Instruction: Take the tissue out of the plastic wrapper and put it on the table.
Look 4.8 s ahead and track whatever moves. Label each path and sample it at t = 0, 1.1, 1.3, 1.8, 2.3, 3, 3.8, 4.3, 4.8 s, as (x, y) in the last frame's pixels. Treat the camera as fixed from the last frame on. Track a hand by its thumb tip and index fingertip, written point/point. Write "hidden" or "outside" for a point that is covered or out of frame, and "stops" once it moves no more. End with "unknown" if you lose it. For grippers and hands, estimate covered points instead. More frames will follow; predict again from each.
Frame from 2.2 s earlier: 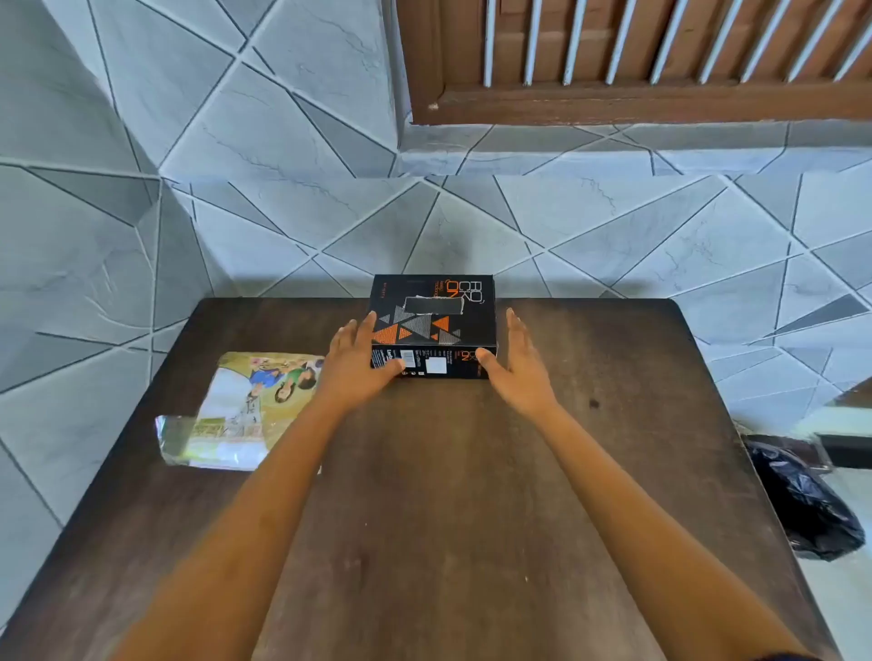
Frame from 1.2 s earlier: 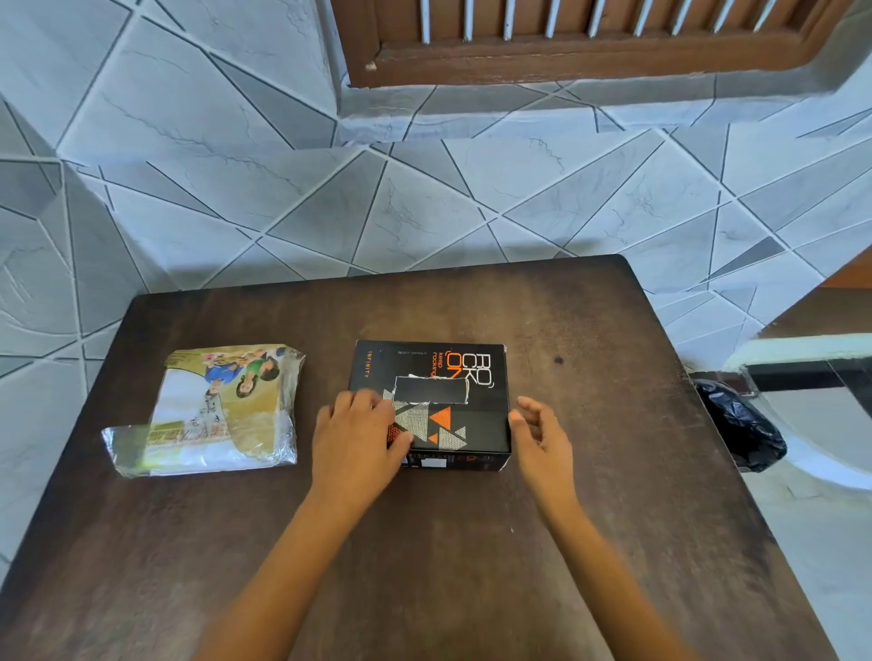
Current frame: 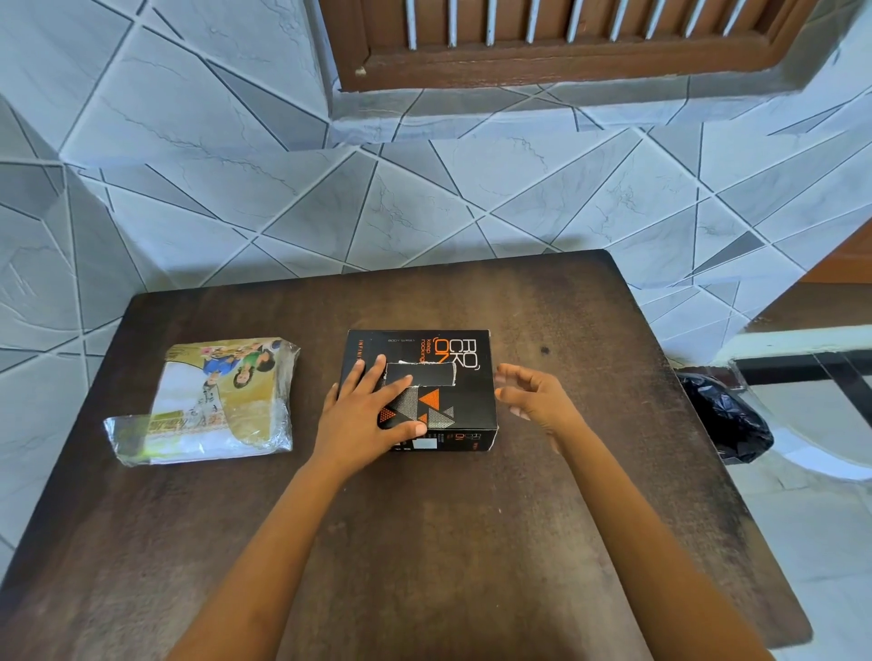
printed clear plastic wrapper: (215, 399) (215, 399) (215, 399) (215, 399) (208, 401) (235, 481) (362, 591) (391, 578) (389, 586)
stack of white tissues with orange border: (221, 403) (221, 403) (221, 403) (221, 403) (215, 403) (242, 483) (363, 587) (389, 577) (386, 583)
left hand: (421, 421)/(406, 370) (420, 419)/(405, 369) (430, 409)/(409, 363) (289, 436)/(281, 411) (157, 434)/(140, 400) (191, 524)/(194, 492) (319, 632)/(303, 576) (385, 629)/(376, 559) (383, 634)/(375, 562)
right hand: (497, 393)/(495, 368) (519, 389)/(545, 365) (482, 372)/(498, 337) (409, 391)/(415, 345) (244, 436)/(267, 381) (281, 509)/(294, 460) (408, 640)/(412, 563) (421, 595)/(426, 548) (452, 603)/(454, 602)

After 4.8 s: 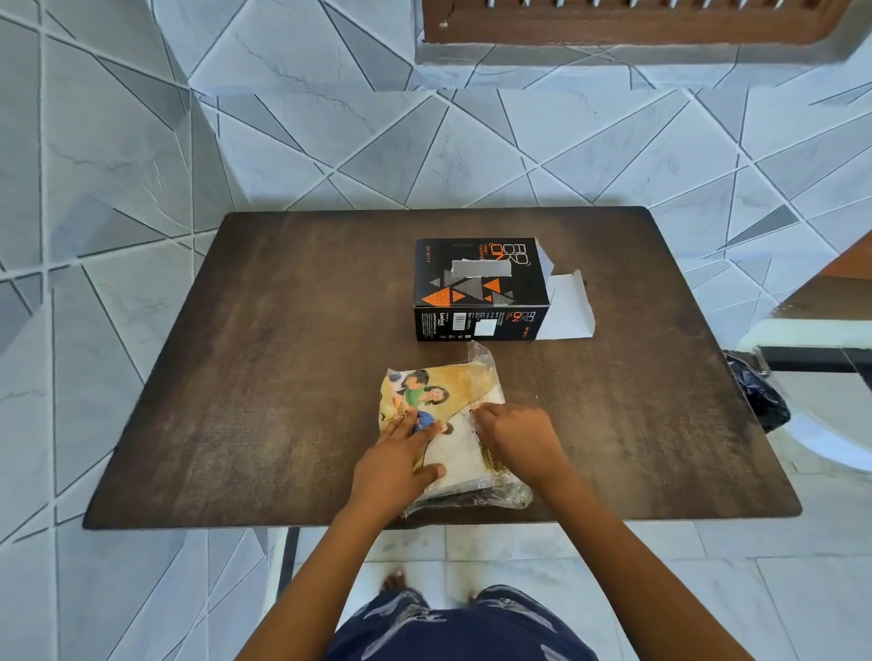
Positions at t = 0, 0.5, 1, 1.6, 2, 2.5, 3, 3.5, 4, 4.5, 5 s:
printed clear plastic wrapper: (446, 431) (468, 430) (465, 426) (474, 422) (474, 424) (473, 418) (472, 422) (466, 422) (464, 420) (464, 424) (396, 420)
stack of white tissues with orange border: (441, 433) (452, 432) (448, 427) (452, 423) (452, 423) (453, 419) (454, 423) (451, 423) (451, 419) (451, 423) (472, 418)
left hand: (442, 459)/(435, 412) (441, 459)/(438, 413) (435, 451)/(434, 403) (434, 450)/(435, 405) (436, 449)/(436, 405) (437, 449)/(434, 404) (432, 436)/(427, 400) (397, 438)/(390, 410) (398, 444)/(393, 410) (384, 418)/(387, 422) (324, 413)/(328, 419)
right hand: (497, 449)/(500, 442) (569, 422)/(575, 414) (532, 439)/(547, 412) (561, 462)/(580, 458) (573, 452)/(576, 455) (577, 432)/(584, 434) (574, 402)/(576, 385) (509, 415)/(512, 410) (482, 416)/(479, 413) (478, 427)/(476, 426) (497, 417)/(499, 405)

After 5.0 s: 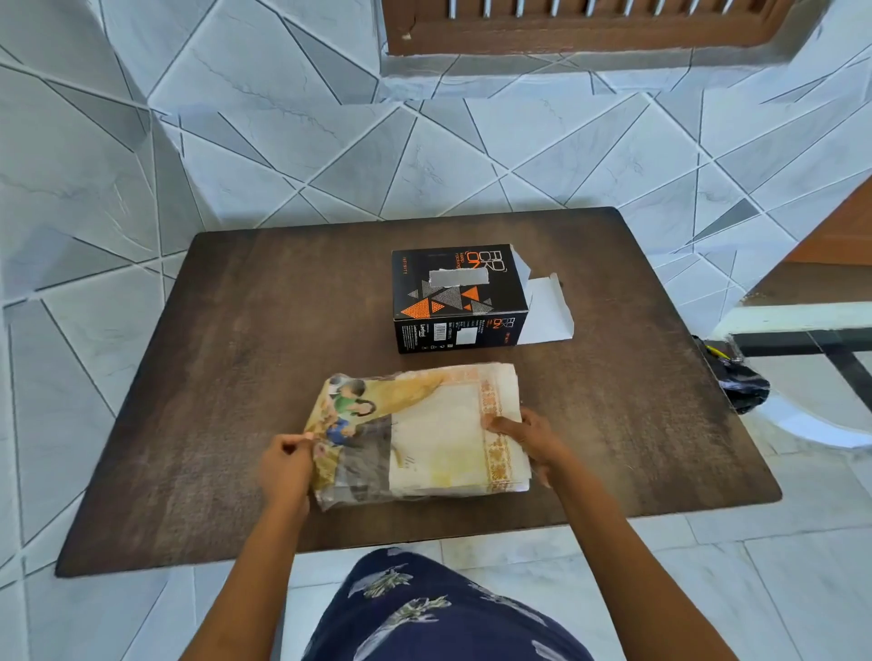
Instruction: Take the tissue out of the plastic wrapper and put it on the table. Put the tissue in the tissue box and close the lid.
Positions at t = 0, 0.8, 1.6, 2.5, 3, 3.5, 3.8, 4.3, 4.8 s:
printed clear plastic wrapper: (381, 436) (283, 421) (239, 449) (197, 452) (210, 435) stops
stack of white tissues with orange border: (458, 429) (440, 399) (305, 369) (274, 393) (266, 392) stops
left hand: (307, 436)/(311, 441) (230, 449)/(200, 464) (262, 464)/(257, 465) (244, 484)/(240, 519) (337, 373)/(337, 380) (440, 307)/(434, 278) (425, 307)/(436, 284) (452, 322)/(431, 291) (456, 352)/(438, 295)
right hand: (482, 426)/(484, 414) (467, 391)/(465, 382) (340, 362)/(336, 352) (301, 377)/(334, 366) (432, 324)/(430, 309) (511, 306)/(530, 286) (511, 311)/(520, 303) (531, 315)/(540, 290) (527, 312)/(519, 304)

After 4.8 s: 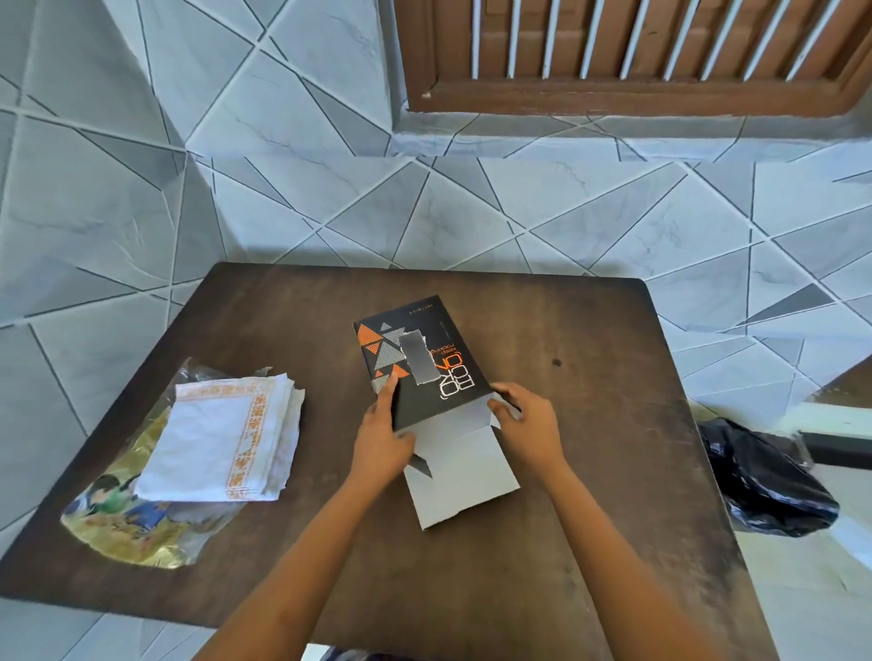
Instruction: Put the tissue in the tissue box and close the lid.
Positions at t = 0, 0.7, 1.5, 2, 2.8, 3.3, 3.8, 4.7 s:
black cardboard tissue box: (424, 375) (400, 400) (400, 389) (399, 390) (387, 407) stops
stack of white tissues with orange border: (223, 439) (223, 439) (223, 439) (223, 439) (229, 441) (230, 443) (224, 434) (176, 392)
left hand: (405, 433)/(397, 367) (329, 341)/(335, 334) (361, 400)/(355, 332) (344, 391)/(338, 341) (171, 433)/(173, 442) (192, 424)/(192, 434) (171, 419)/(191, 416) (95, 409)/(142, 358)
right hand: (494, 398)/(489, 387) (483, 350)/(492, 338) (431, 412)/(473, 338) (415, 373)/(458, 312) (260, 425)/(309, 421) (259, 438)/(279, 430) (259, 435)/(275, 417) (196, 391)/(227, 349)

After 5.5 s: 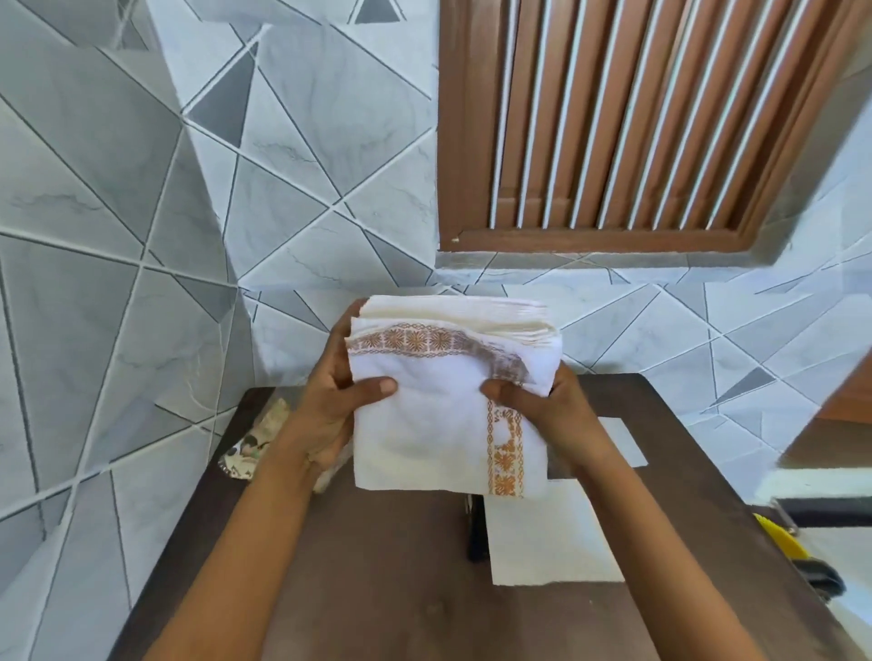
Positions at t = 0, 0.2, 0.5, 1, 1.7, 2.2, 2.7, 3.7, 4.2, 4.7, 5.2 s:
stack of white tissues with orange border: (451, 397) (517, 402) (583, 404) (575, 381) (548, 395) (541, 412) (544, 432) (561, 435) (552, 421) (539, 437) (542, 446)
left hand: (396, 392)/(379, 320) (457, 367)/(448, 309) (539, 383)/(540, 345) (540, 423)/(527, 347) (522, 411)/(515, 374) (489, 437)/(494, 385) (515, 430)/(499, 415) (525, 451)/(526, 382) (519, 434)/(518, 391) (511, 452)/(501, 424) (519, 461)/(514, 418)
right hand: (484, 390)/(487, 344) (542, 390)/(540, 347) (598, 392)/(598, 347) (583, 380)/(591, 342) (565, 435)/(559, 385) (584, 425)/(583, 430) (579, 449)/(592, 461) (596, 416)/(577, 411) (573, 449)/(576, 380) (571, 446)/(568, 420) (564, 457)/(557, 428)

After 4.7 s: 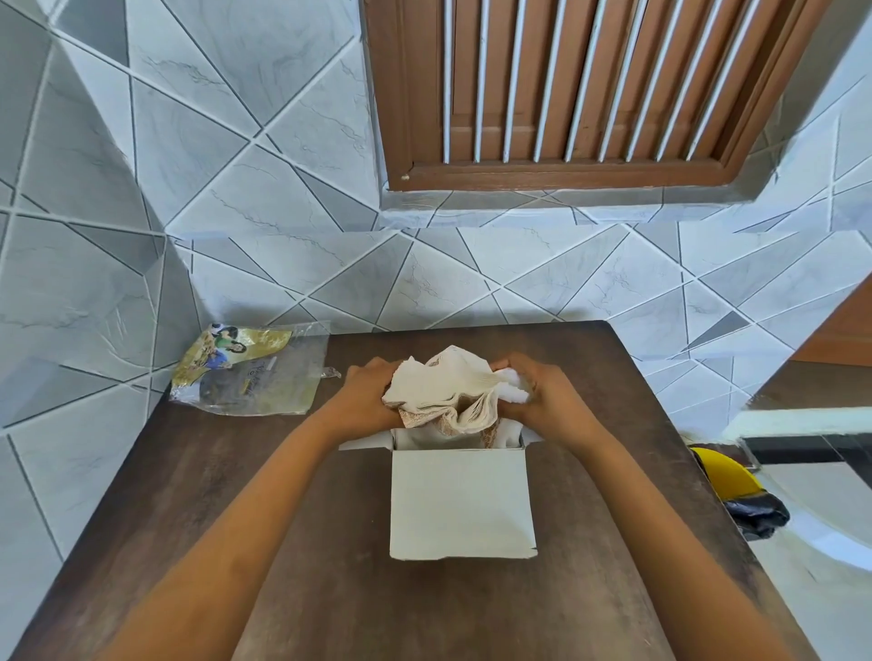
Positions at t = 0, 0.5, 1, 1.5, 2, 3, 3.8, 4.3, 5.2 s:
black cardboard tissue box: (459, 463) (459, 463) (459, 463) (459, 463) (459, 463) (459, 463) (448, 462) (429, 441) (424, 454)
stack of white tissues with orange border: (455, 397) (458, 406) (455, 426) (458, 423) (451, 428) (455, 429) (445, 422) (429, 431) (426, 440)
left hand: (426, 413)/(422, 383) (434, 421)/(434, 377) (433, 420)/(431, 418) (435, 440)/(435, 397) (426, 439)/(439, 415) (415, 415)/(417, 424) (389, 385)/(385, 370) (425, 513)/(420, 514) (465, 482)/(428, 463)
right hand: (488, 406)/(487, 378) (482, 417)/(478, 386) (484, 418)/(463, 398) (482, 433)/(470, 395) (484, 415)/(482, 416) (486, 429)/(480, 426) (500, 419)/(501, 405) (496, 457)/(486, 428) (465, 455)/(481, 423)

